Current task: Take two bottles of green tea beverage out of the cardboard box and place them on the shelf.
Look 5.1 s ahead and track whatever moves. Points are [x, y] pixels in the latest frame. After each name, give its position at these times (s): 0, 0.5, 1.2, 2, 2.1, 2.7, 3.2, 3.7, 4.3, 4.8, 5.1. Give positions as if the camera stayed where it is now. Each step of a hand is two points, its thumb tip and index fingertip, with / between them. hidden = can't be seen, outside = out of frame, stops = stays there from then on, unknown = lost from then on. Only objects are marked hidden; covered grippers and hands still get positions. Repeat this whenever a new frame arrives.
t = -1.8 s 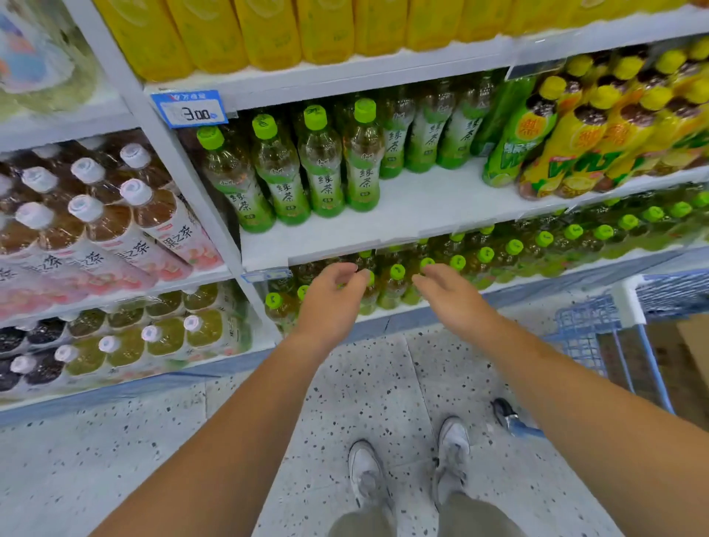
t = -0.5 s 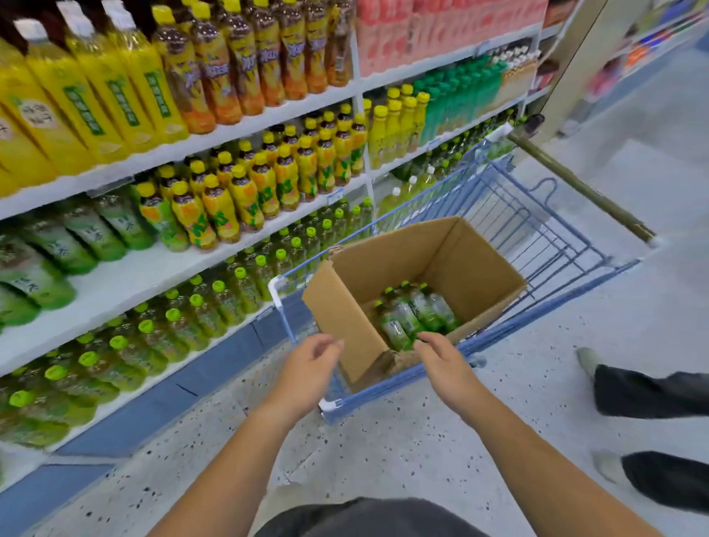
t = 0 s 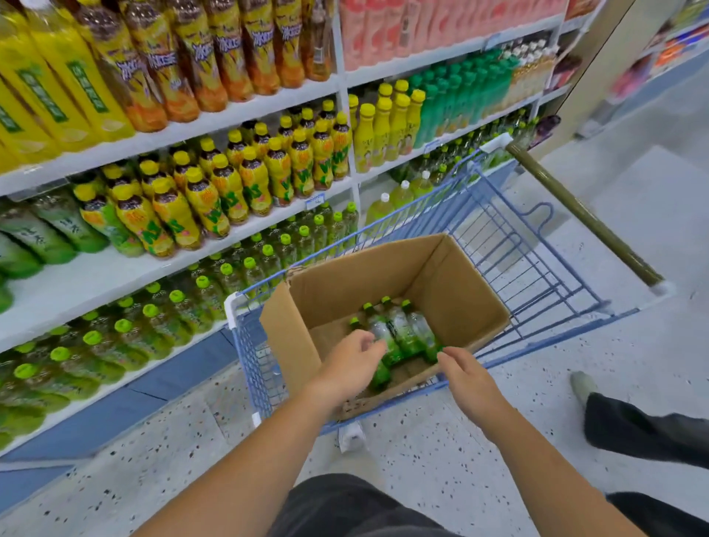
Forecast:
green tea bottle: [370, 354] [370, 354] [370, 354] [364, 353] [363, 353] [378, 325] [367, 297] [337, 263] [155, 363] outside outside
green tea bottle: [401, 328] [401, 328] [401, 328] [395, 331] [396, 330] [417, 310] [425, 286] [421, 243] [306, 276] outside outside
left hand: [382, 336]/[377, 337] [386, 307]/[379, 314] [377, 344]/[364, 344] [377, 355]/[361, 354] [377, 354]/[368, 357] [390, 329]/[384, 333] [385, 303]/[363, 300] [362, 268]/[324, 259] [205, 348]/[117, 370] outside outside
right hand: [439, 351]/[440, 346] [431, 299]/[434, 301] [404, 323]/[410, 319] [391, 342]/[397, 331] [392, 341]/[395, 332] [412, 321]/[409, 316] [419, 297]/[417, 288] [412, 256]/[408, 241] [271, 304]/[282, 279] outside outside

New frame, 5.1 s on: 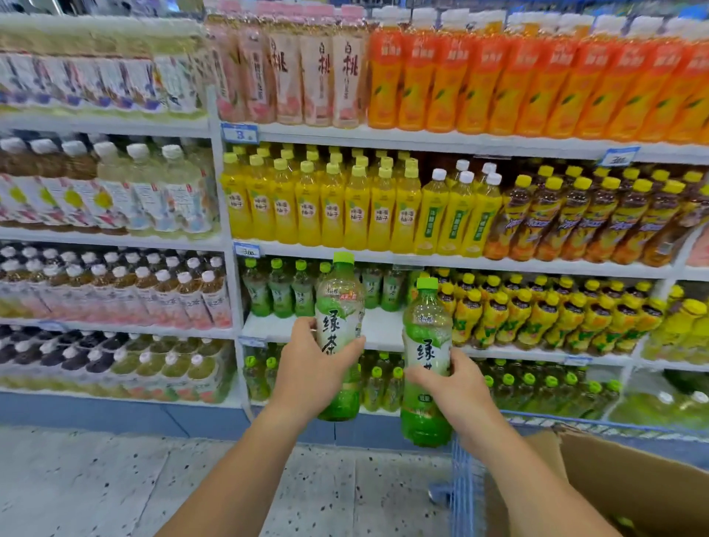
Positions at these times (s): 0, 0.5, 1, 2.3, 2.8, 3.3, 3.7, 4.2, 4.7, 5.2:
green tea bottle: [340, 337] [349, 298] [342, 302] [346, 299] [349, 290] stops
green tea bottle: [427, 362] [402, 308] [376, 306] [376, 300] [374, 291] stops
left hand: [363, 334]/[334, 324] [362, 307]/[349, 301] [352, 311]/[342, 303] [351, 327]/[342, 315] [351, 317]/[343, 316] [351, 315]/[336, 315] [345, 317]/[336, 315] [350, 328]/[347, 331] [403, 355]/[398, 351] [621, 498]/[592, 482]
right hand: [403, 366]/[417, 352] [393, 313]/[400, 311] [366, 314]/[376, 309] [370, 328]/[376, 313] [370, 318]/[375, 305] [370, 318]/[374, 305] [373, 318]/[377, 309] [384, 334]/[391, 338] [455, 383]/[460, 390] outside

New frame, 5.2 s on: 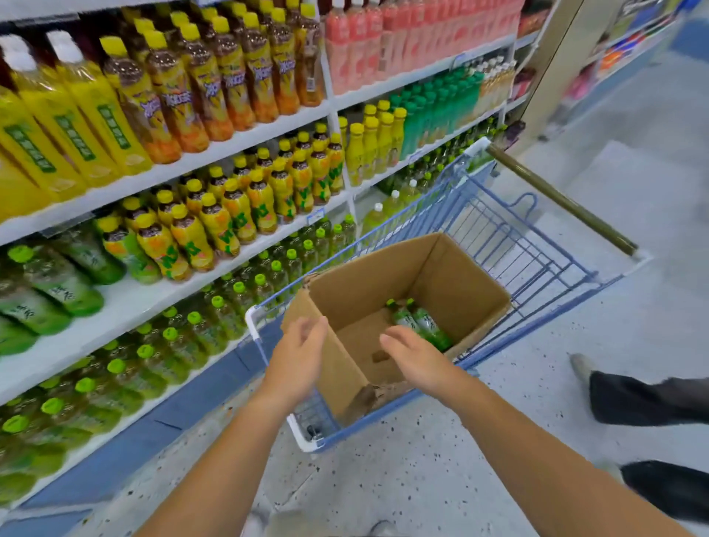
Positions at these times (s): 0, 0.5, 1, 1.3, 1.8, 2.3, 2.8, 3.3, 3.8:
green tea bottle: [407, 322] [407, 322] [407, 322] [407, 322] [408, 327] [397, 335] [400, 318] [396, 288] [383, 285]
green tea bottle: [428, 324] [428, 324] [428, 324] [428, 324] [431, 326] [426, 327] [431, 305] [453, 275] [460, 262]
left hand: [325, 313]/[318, 311] [408, 296]/[399, 303] [418, 304]/[407, 312] [417, 321]/[416, 327] [415, 330]/[410, 332] [411, 335]/[397, 338] [413, 319]/[405, 326] [415, 293]/[395, 285] [413, 294]/[386, 280]
right hand: [384, 331]/[386, 326] [455, 307]/[456, 310] [446, 301]/[452, 304] [437, 310]/[445, 311] [428, 324]/[435, 328] [418, 330]/[423, 331] [422, 308]/[421, 311] [442, 276]/[448, 278] [448, 270]/[451, 265]

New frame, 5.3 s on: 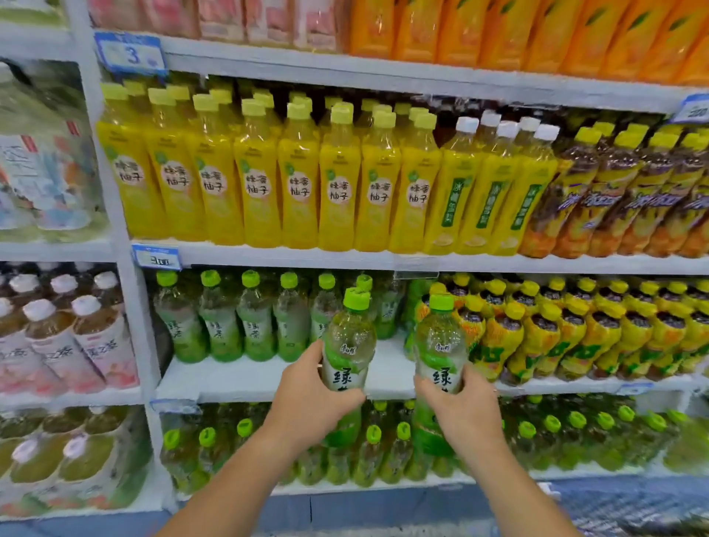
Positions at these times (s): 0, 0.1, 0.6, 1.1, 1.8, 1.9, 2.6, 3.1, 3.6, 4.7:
green tea bottle: [347, 367] [346, 365] [342, 357] [339, 351] [336, 351] [336, 348] [340, 344] [234, 352] [176, 351] [175, 344]
green tea bottle: [439, 374] [422, 363] [403, 350] [395, 331] [393, 318] stops
left hand: [365, 395]/[357, 351] [362, 385]/[356, 356] [355, 372]/[349, 355] [346, 380]/[334, 347] [343, 381]/[336, 366] [342, 381]/[335, 358] [343, 378]/[332, 352] [238, 384]/[234, 371] [190, 379]/[177, 364] [177, 385]/[164, 367]
right hand: [414, 377]/[430, 369] [402, 362]/[417, 358] [385, 350]/[402, 344] [383, 357]/[403, 345] [381, 353]/[404, 344] [382, 352]/[402, 345] [335, 368]/[342, 349] [227, 375]/[228, 366] [176, 369]/[176, 362] [205, 366]/[208, 358]

